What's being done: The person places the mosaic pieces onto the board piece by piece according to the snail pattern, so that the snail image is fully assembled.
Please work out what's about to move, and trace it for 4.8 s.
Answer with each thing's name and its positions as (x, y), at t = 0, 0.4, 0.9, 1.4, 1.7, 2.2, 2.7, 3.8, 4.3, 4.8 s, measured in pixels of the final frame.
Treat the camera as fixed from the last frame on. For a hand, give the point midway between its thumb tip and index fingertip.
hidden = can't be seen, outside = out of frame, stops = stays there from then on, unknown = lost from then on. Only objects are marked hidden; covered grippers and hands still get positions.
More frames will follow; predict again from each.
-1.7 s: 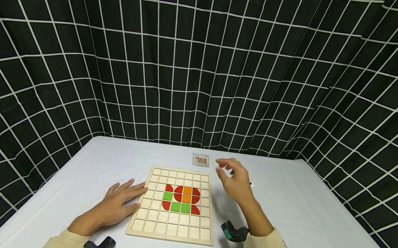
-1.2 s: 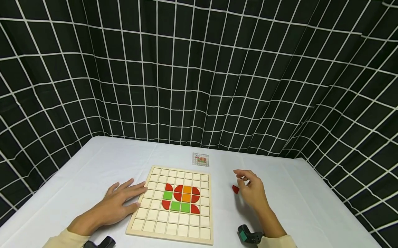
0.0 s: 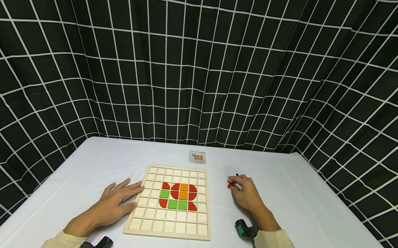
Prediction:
red quarter-circle mosaic piece: (231, 185) (231, 184) (230, 182) (219, 177) (204, 171) (173, 170) (160, 175) (156, 185) stops
right hand: (234, 183) (234, 183) (233, 182) (223, 177) (207, 171) (176, 170) (162, 175) (160, 183) stops

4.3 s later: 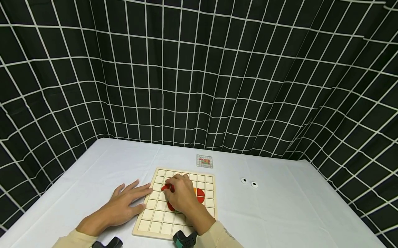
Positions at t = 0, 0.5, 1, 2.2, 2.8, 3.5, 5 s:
round white eye piece: (254, 184) (254, 184) (254, 184) (254, 184) (254, 184) (255, 184) (250, 177)
right hand: (169, 187) (170, 187) (172, 182) (227, 173) (262, 172) (261, 182) (252, 178)

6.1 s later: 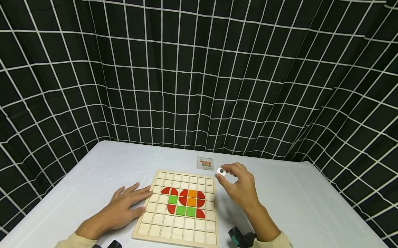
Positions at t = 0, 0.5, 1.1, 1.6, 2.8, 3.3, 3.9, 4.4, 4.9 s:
round white eye piece: (221, 172) (197, 168) (182, 167) (177, 173) (176, 183) stops
right hand: (222, 173) (198, 169) (183, 169) (178, 173) (177, 182) (182, 171) (199, 159) (224, 159) (243, 164)

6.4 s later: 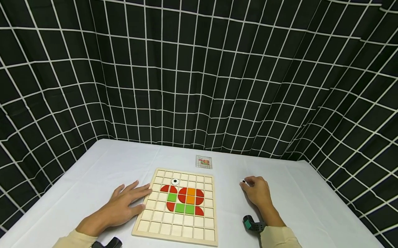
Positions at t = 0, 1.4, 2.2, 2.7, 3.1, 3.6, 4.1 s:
round white eye piece: (243, 182) (228, 166) (196, 158) (176, 164) (169, 168) (168, 176) (167, 179)
right hand: (248, 183) (231, 167) (199, 160) (179, 165) (171, 168) (171, 176) (170, 179)

